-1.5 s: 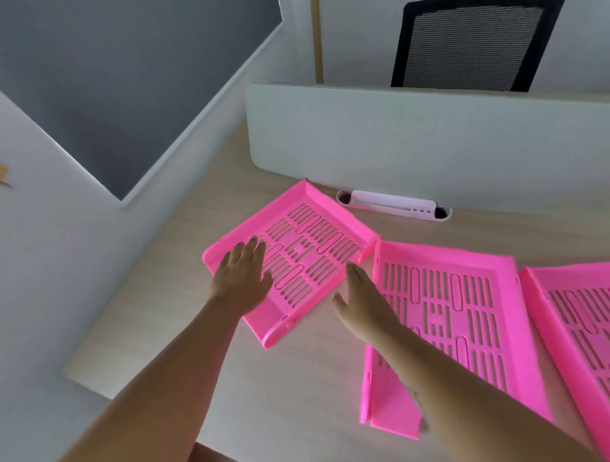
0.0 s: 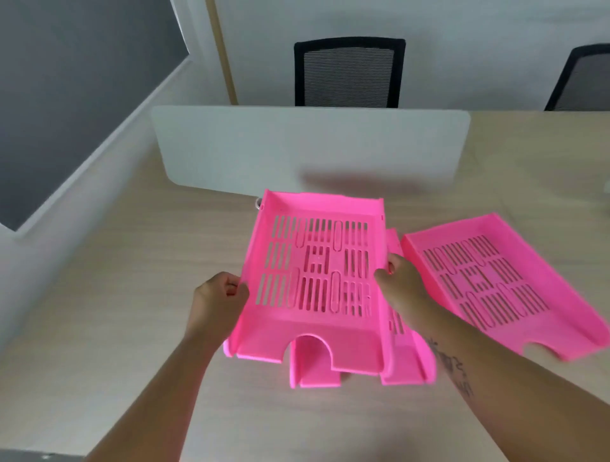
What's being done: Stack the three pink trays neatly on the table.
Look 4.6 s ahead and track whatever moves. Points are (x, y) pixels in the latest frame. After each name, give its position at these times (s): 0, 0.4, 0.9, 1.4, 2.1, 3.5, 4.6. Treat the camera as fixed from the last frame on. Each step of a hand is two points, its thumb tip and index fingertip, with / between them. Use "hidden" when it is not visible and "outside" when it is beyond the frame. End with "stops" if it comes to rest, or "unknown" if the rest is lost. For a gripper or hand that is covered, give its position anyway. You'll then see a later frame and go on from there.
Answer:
pink plastic letter tray: (316, 271) (354, 293) (352, 292) (353, 288) (337, 278) (299, 260) (299, 260)
pink plastic letter tray: (484, 284) (484, 284) (484, 284) (484, 284) (484, 284) (484, 284) (463, 281)
left hand: (241, 285)/(246, 289) (287, 320)/(292, 322) (292, 338)/(306, 339) (312, 345)/(310, 337) (294, 353)/(289, 347) (306, 203)/(288, 192) (463, 306)/(467, 296)
right hand: (380, 273)/(376, 272) (421, 291)/(410, 272) (423, 313)/(423, 300) (420, 317)/(420, 325) (407, 336)/(403, 337) (426, 212)/(442, 202) (595, 302)/(581, 295)

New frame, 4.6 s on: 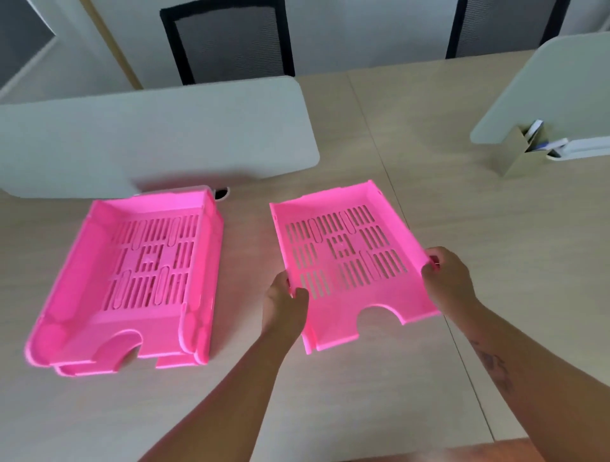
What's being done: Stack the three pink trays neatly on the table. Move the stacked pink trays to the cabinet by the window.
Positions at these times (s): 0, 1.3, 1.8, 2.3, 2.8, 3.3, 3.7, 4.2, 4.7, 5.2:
pink plastic letter tray: (143, 267) (143, 267) (146, 325) (152, 326) (151, 325) (142, 305) (130, 285) (44, 282) outside hidden
pink plastic letter tray: (129, 343) (129, 343) (129, 345) (135, 343) (134, 341) (123, 334) (111, 321) (31, 333) hidden hidden
pink plastic letter tray: (347, 255) (105, 262) (110, 259) (113, 257) (106, 255) (86, 250) (62, 238) outside hidden hidden
left hand: (295, 293)/(303, 281) (25, 294)/(47, 274) (26, 319)/(54, 311) (40, 334)/(64, 322) (39, 335)/(60, 317) (15, 313)/(49, 299) outside/(26, 286) outside unknown
right hand: (431, 266)/(424, 259) (171, 291)/(174, 282) (173, 311)/(184, 294) (167, 317)/(187, 298) (148, 320)/(186, 302) (122, 302)/(172, 282) (123, 270)/(153, 255) (43, 248)/(74, 231) unknown

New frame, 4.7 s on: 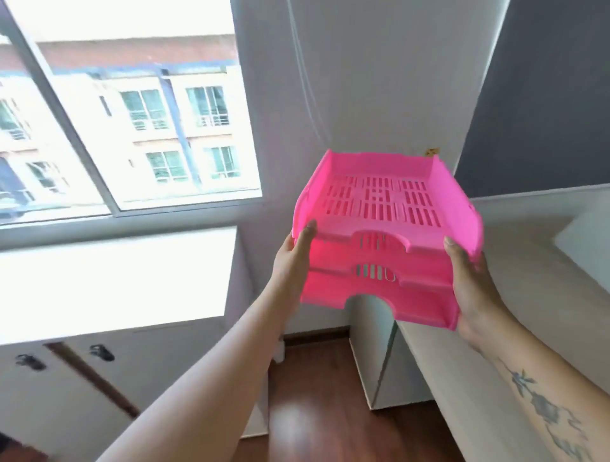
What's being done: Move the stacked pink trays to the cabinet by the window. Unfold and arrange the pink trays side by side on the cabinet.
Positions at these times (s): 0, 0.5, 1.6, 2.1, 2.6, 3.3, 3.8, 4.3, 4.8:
pink plastic letter tray: (378, 257) (133, 276) (117, 265) (117, 265) (117, 265) (117, 265) (117, 265) (112, 255) (170, 239)
pink plastic letter tray: (376, 287) (112, 311) (93, 293) stops
pink plastic letter tray: (379, 202) (88, 227) (78, 231) (47, 225) outside outside (3, 282) stops
left hand: (313, 218)/(322, 231) outside/(39, 269) (18, 246)/(10, 253) outside outside outside outside (43, 267)/(50, 265) (109, 256)/(107, 262)
right hand: (449, 237)/(446, 232) (150, 242)/(169, 229) (128, 230)/(158, 219) (106, 224)/(100, 229) outside (16, 286)/(38, 267) (46, 228)/(67, 213) (144, 250)/(151, 249) (213, 239)/(212, 235)

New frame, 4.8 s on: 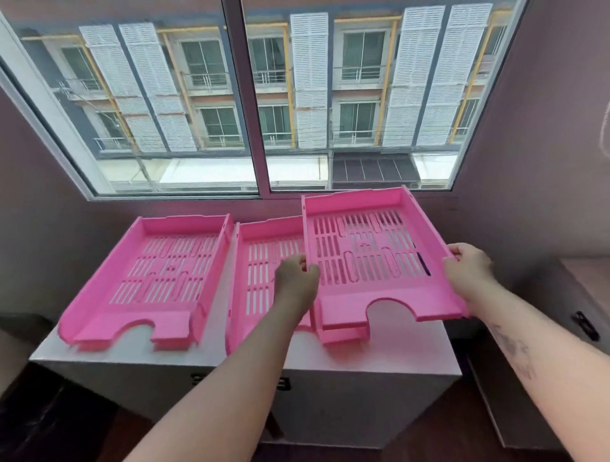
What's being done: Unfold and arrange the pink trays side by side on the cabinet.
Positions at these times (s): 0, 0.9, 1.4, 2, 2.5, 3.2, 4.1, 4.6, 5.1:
pink plastic letter tray: (372, 250) (403, 268) (389, 269) (377, 262) (368, 257) (351, 257) (346, 257) stops
pink plastic letter tray: (272, 271) (272, 271) (277, 270) (269, 264) (264, 260) (255, 259) (250, 259) stops
pink plastic letter tray: (164, 276) (164, 276) (164, 276) (164, 276) (164, 276) (151, 263) (149, 258) stops
left hand: (309, 270)/(311, 280) (298, 309)/(284, 287) (296, 305)/(283, 284) (288, 306)/(281, 283) (239, 290)/(227, 273) (197, 285)/(189, 267) (189, 301)/(180, 291) (192, 300)/(178, 285) (193, 302)/(178, 284)
right hand: (452, 262)/(439, 253) (489, 282)/(479, 266) (422, 291)/(430, 265) (361, 303)/(362, 281) (332, 289)/(342, 270) (304, 306)/(317, 263) (296, 307)/(320, 287) (295, 305)/(321, 286) (296, 309)/(325, 292)

